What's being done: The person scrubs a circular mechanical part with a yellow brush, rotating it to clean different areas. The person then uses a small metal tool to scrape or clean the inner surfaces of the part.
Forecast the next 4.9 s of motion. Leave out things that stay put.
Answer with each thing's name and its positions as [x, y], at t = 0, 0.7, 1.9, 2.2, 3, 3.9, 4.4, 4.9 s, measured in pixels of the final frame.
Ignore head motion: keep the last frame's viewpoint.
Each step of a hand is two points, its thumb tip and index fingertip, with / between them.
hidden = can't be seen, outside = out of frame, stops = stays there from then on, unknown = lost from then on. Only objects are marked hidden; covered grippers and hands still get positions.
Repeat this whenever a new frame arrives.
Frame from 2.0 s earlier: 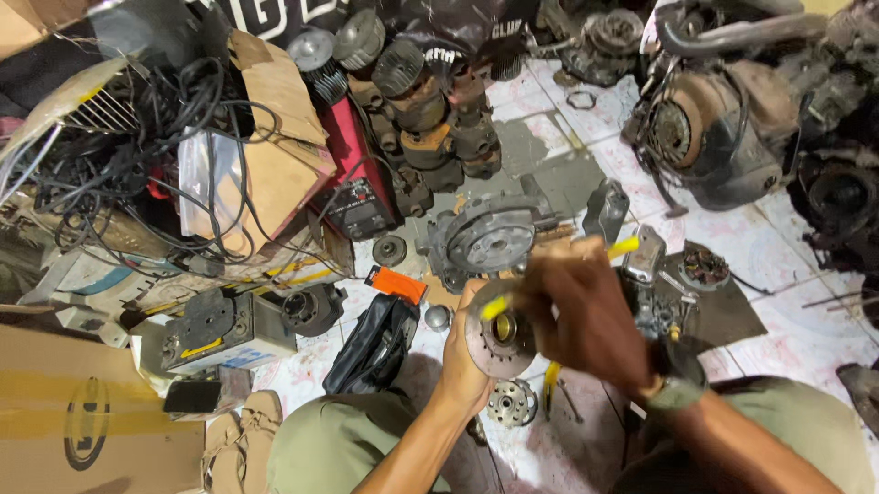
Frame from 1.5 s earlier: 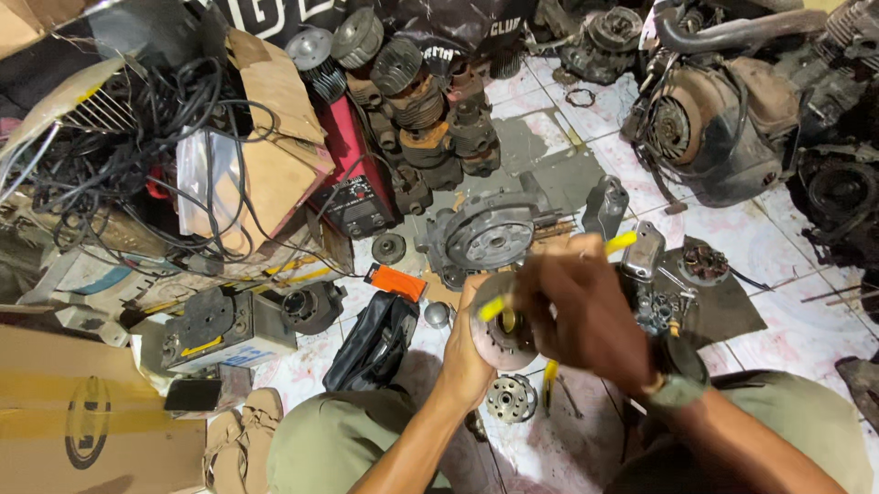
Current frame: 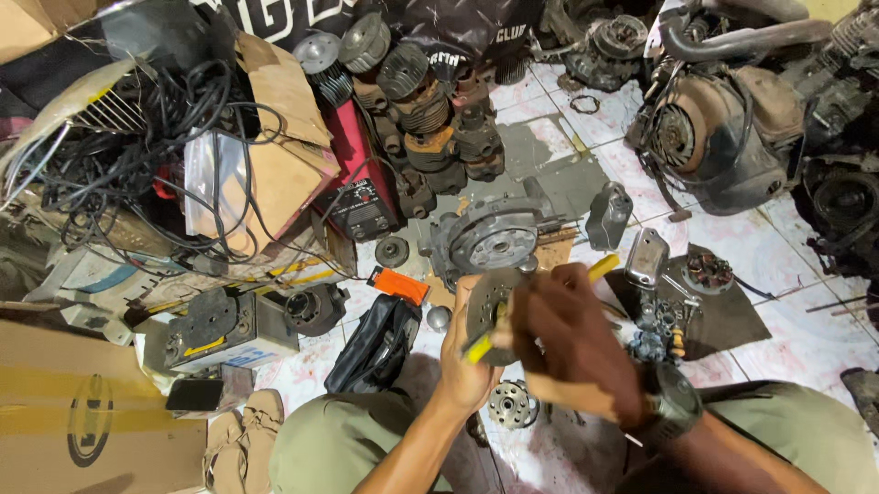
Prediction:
yellow brush: [543, 307] [560, 281] [552, 295] [541, 304] [548, 291] [535, 305] [543, 296] [547, 285]
left hand: [485, 301]/[503, 284] [476, 304]/[502, 289] [486, 312]/[495, 297] [478, 305]/[492, 301] [476, 304]/[486, 295] [472, 308]/[475, 297] [465, 307]/[475, 296] [463, 310]/[473, 296]
right hand: [518, 324]/[512, 331] [526, 299]/[523, 318] [518, 306]/[526, 320] [526, 315]/[525, 330] [521, 305]/[527, 316] [509, 308]/[522, 322] [510, 306]/[524, 320] [519, 299]/[532, 313]

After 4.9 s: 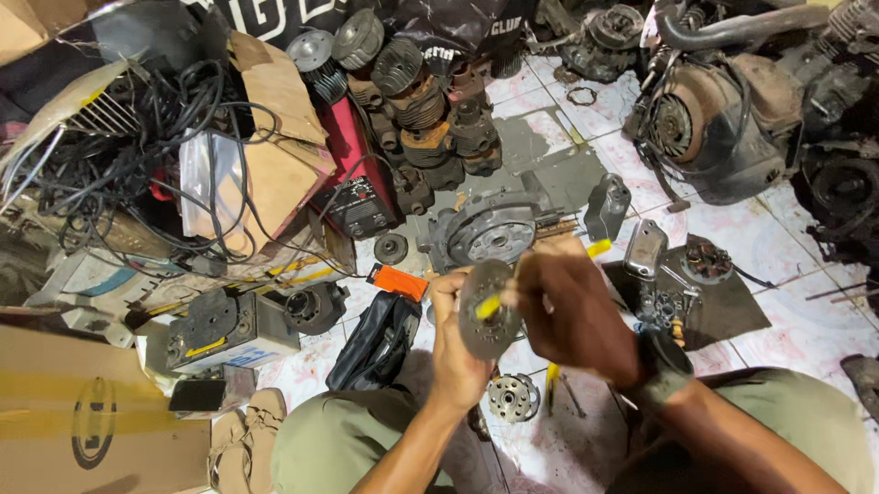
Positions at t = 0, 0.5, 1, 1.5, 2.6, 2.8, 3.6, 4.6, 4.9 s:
yellow brush: [543, 279] [529, 301] [532, 298] [541, 279] [525, 306] [535, 295] [537, 299] [543, 313] [537, 312]
left hand: [459, 305]/[469, 291] [458, 309]/[469, 293] [465, 308]/[469, 296] [455, 310]/[469, 290] [472, 313]/[475, 298] [461, 317]/[465, 297] [469, 320]/[476, 301] [464, 300]/[488, 280] [462, 298]/[480, 295]
right hand: [515, 292]/[528, 306] [509, 308]/[522, 321] [502, 311]/[522, 319] [509, 292]/[524, 305] [510, 313]/[512, 317] [508, 306]/[520, 310] [510, 307]/[524, 315] [497, 304]/[507, 300] [489, 306]/[509, 312]

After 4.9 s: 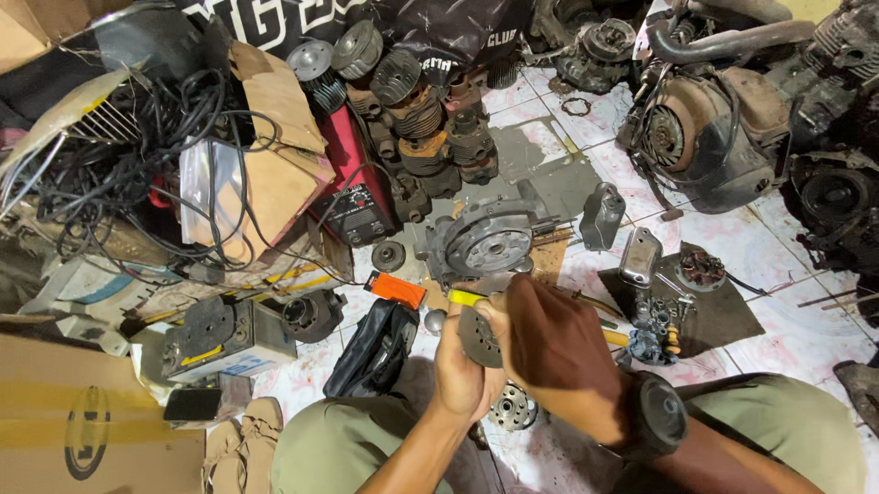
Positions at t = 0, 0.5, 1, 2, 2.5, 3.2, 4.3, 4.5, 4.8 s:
round metal clutch plate with holes: [492, 324] [465, 319] [468, 318] [474, 326] [483, 329] [477, 327] stops
yellow brush: [538, 317] [508, 322] [505, 352] [507, 355] [515, 359] [511, 361] [499, 366] [497, 359] [498, 354]
left hand: [463, 305]/[481, 301] [435, 304]/[464, 286] [437, 301]/[479, 289] [446, 303]/[488, 294] [455, 311]/[476, 312] [444, 309]/[478, 303] [442, 308]/[476, 300] stops
right hand: [491, 312]/[510, 318] [499, 309]/[486, 302] [487, 342]/[477, 327] [487, 333]/[486, 325] [494, 343]/[491, 327] [490, 342]/[486, 328] [485, 353]/[475, 332] [480, 354]/[477, 335] [483, 341]/[477, 330]

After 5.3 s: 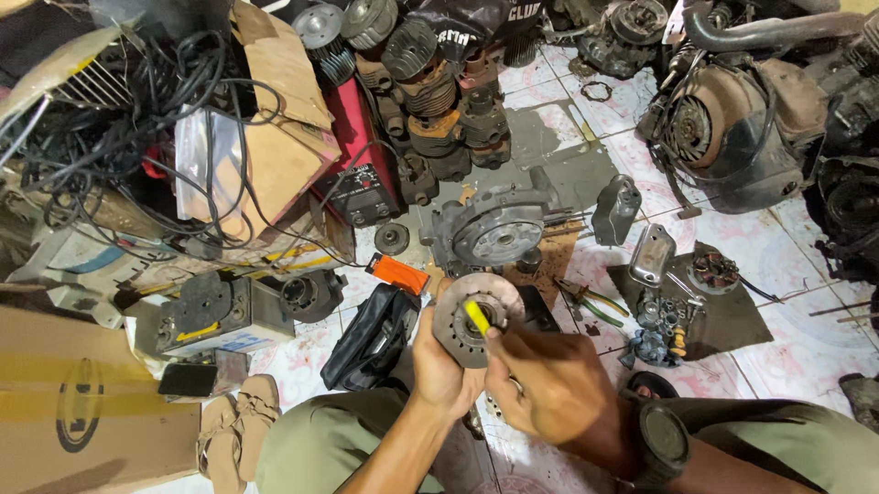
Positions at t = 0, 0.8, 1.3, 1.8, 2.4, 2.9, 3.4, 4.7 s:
round metal clutch plate with holes: [478, 320] [473, 318] [472, 318] [474, 316] [468, 319] [465, 318] [454, 311] [435, 305]
yellow brush: [514, 370] [510, 376] [510, 375] [517, 365] [533, 344] [533, 348] [539, 344] [527, 356]
left hand: [444, 299]/[476, 293] [445, 297]/[471, 299] [440, 296]/[464, 293] [440, 299]/[469, 295] [434, 291]/[486, 290] [432, 295]/[475, 295] [420, 289]/[478, 280] [397, 296]/[425, 275]
right hand: [496, 355]/[493, 349] [497, 361]/[489, 350] [493, 357]/[493, 361] [496, 353]/[511, 371] [515, 346]/[513, 353] [511, 345]/[526, 353] [520, 342]/[526, 352] [511, 361]/[505, 374]

